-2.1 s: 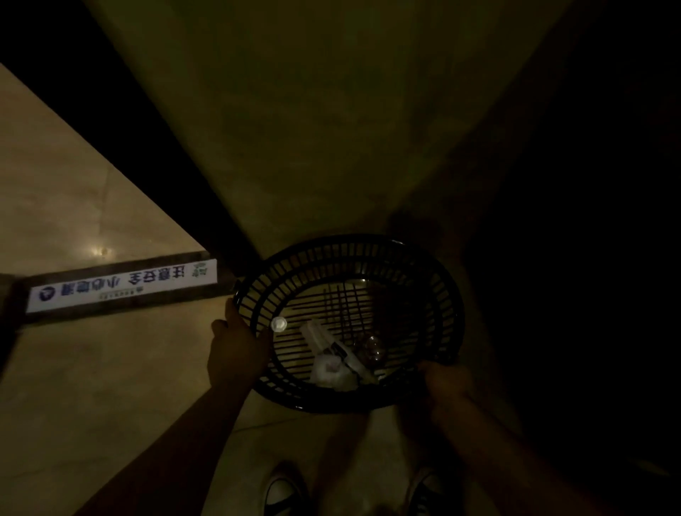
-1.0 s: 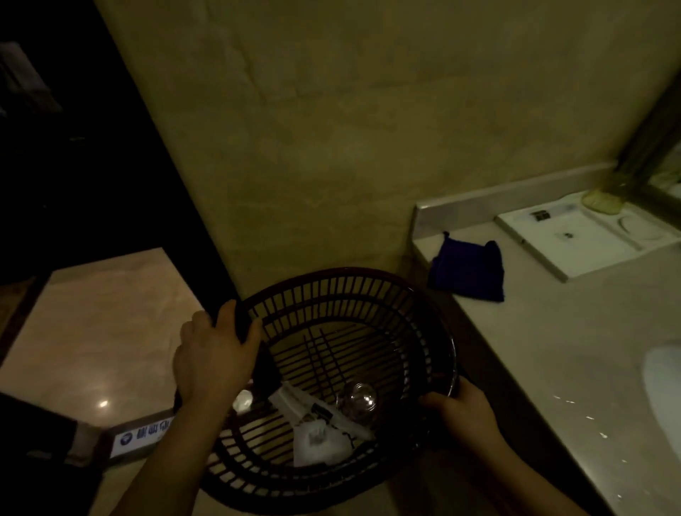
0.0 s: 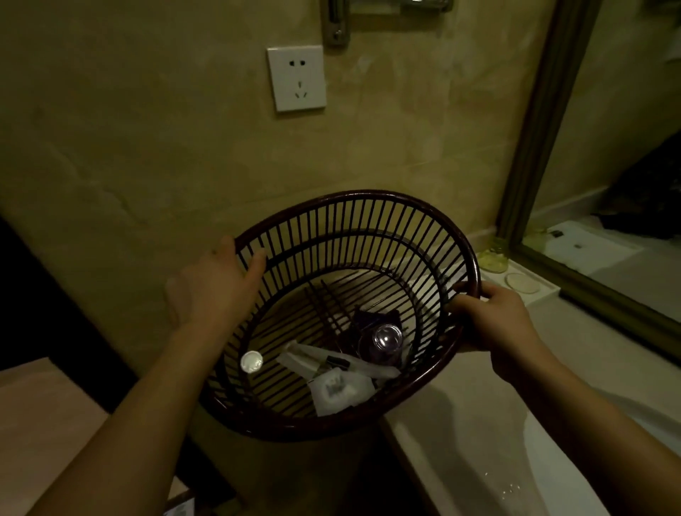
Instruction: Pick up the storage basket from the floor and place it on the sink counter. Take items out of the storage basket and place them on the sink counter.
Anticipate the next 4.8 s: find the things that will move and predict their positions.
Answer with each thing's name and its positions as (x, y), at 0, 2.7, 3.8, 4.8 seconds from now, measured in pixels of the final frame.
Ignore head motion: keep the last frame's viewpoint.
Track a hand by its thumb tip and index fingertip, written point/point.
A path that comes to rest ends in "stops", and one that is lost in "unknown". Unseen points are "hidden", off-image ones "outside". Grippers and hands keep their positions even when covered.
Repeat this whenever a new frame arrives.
dark red slatted plastic basket: (338, 317) (378, 295) (388, 293) (389, 301)
purple translucent cup: (382, 342) (435, 316) (524, 278) (517, 273)
left hand: (260, 247)/(227, 249) (384, 240)/(372, 209) (389, 243)/(367, 219) (385, 249)/(375, 209)
right hand: (451, 308)/(450, 292) (434, 315)/(425, 303) (517, 267)/(525, 262) (462, 208)/(469, 206)

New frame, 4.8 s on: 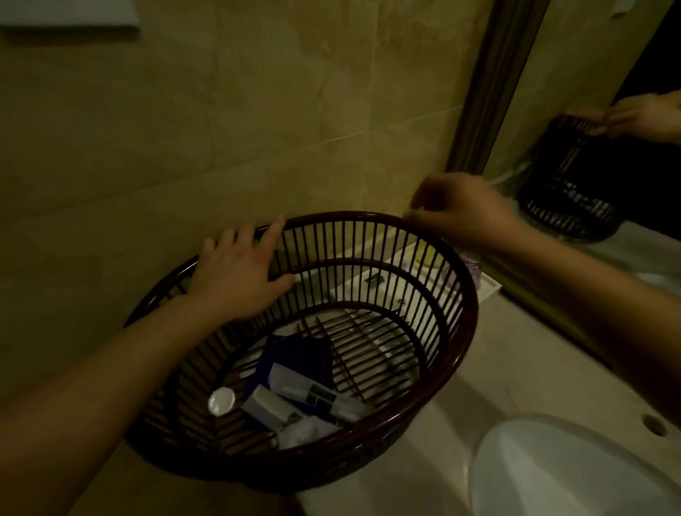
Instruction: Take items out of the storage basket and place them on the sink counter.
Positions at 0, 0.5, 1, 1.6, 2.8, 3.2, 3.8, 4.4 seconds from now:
dark red slatted plastic basket: (303, 351) (309, 350) (310, 350) (299, 355) (310, 349) (318, 349) (318, 346) (302, 354)
long white toiletry packet: (320, 397) (337, 368) (351, 342) (495, 169) (393, 287) stops
small white sachet: (305, 432) (305, 432) (305, 432) (305, 432) (305, 432) (305, 432) (315, 393) (483, 185)
left hand: (296, 271)/(278, 210) (283, 268)/(275, 218) (280, 262)/(278, 221) (279, 266)/(276, 228) (279, 266)/(275, 223) (275, 261)/(274, 220) (277, 262)/(275, 220) (278, 266)/(276, 223)

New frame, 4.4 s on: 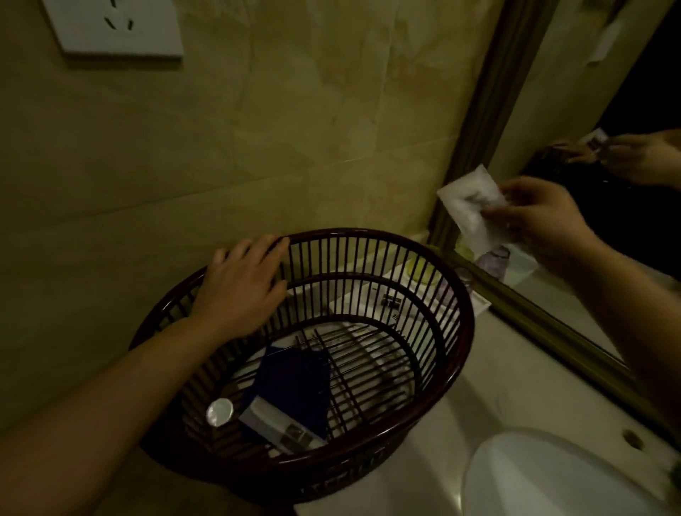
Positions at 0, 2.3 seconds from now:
dark red slatted plastic basket: (305, 365) (321, 361)
long white comb packet: (285, 429) (295, 401)
right hand: (483, 209)/(485, 196) (297, 398)/(303, 393)

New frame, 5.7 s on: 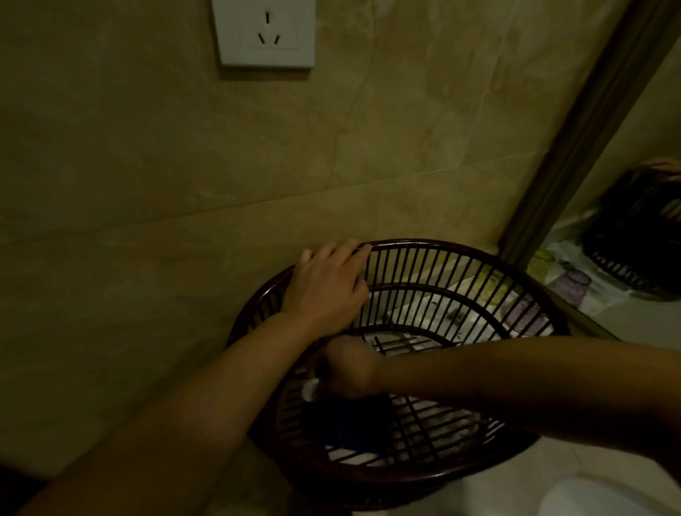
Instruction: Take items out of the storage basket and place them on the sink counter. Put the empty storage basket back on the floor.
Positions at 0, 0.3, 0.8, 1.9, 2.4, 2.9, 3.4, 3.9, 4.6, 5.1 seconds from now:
dark red slatted plastic basket: (396, 370) (391, 375) (386, 370) (398, 355) (394, 360) (389, 375) (387, 407) outside outside outside
small round wrapped soap: (311, 389) (406, 319) (578, 256) hidden hidden hidden hidden hidden hidden hidden
left hand: (361, 278)/(364, 244) (361, 280)/(362, 244) (369, 281)/(365, 248) (369, 284)/(364, 250) (361, 285)/(366, 246) (306, 325)/(310, 260) (226, 377)/(211, 317) outside outside outside
right hand: (314, 387)/(316, 375) (403, 319)/(406, 317) (582, 262)/(578, 252) (532, 327)/(524, 327) (497, 273)/(496, 269) (503, 293)/(500, 274) (496, 284)/(494, 258) (406, 360)/(401, 321) outside/(235, 487) outside/(282, 507)

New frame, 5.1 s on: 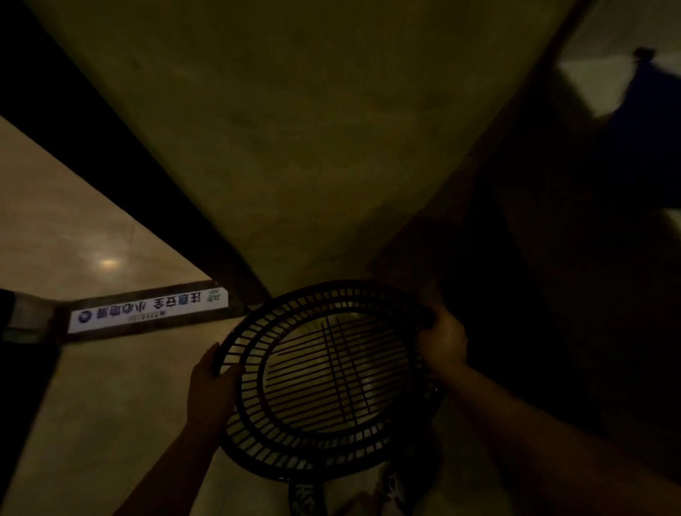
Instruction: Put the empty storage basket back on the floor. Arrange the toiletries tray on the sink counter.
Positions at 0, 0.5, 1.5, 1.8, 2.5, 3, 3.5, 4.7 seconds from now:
dark red slatted plastic basket: (328, 380) (314, 370) (318, 363) (355, 408) (355, 408) hidden hidden hidden
left hand: (241, 362)/(229, 341) (259, 351)/(248, 338) (310, 338)/(291, 294) (348, 330)/(321, 249) outside outside outside outside
right hand: (419, 324)/(422, 307) (378, 338)/(385, 333) (369, 336)/(381, 311) (394, 316)/(414, 285) outside outside outside outside

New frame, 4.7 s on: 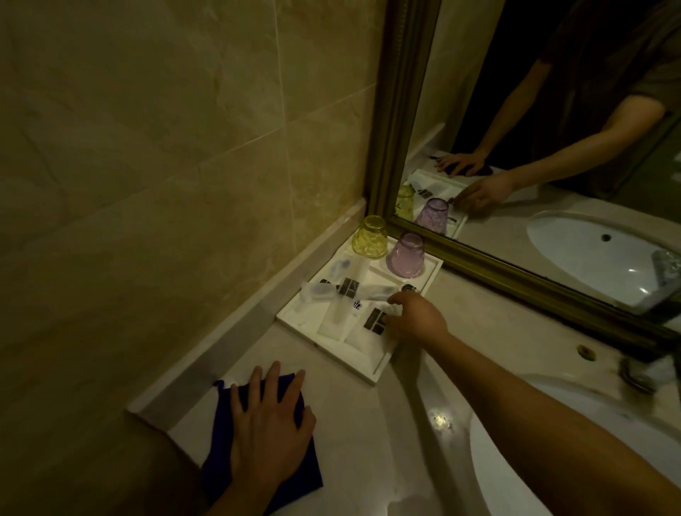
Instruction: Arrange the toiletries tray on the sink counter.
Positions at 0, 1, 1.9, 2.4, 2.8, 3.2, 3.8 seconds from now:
long white toiletry packet: (349, 291) (349, 291) (348, 299) (346, 300) (373, 316) hidden hidden
long white comb packet: (347, 290) (347, 290) (347, 290) (347, 290) (347, 290) (338, 301) (336, 295)
right hand: (385, 318)/(388, 301) (410, 296)/(409, 296) (342, 289)/(359, 292) (347, 293)/(353, 296) (379, 303)/(385, 300) (339, 298)/(346, 287) (321, 302)/(345, 281)

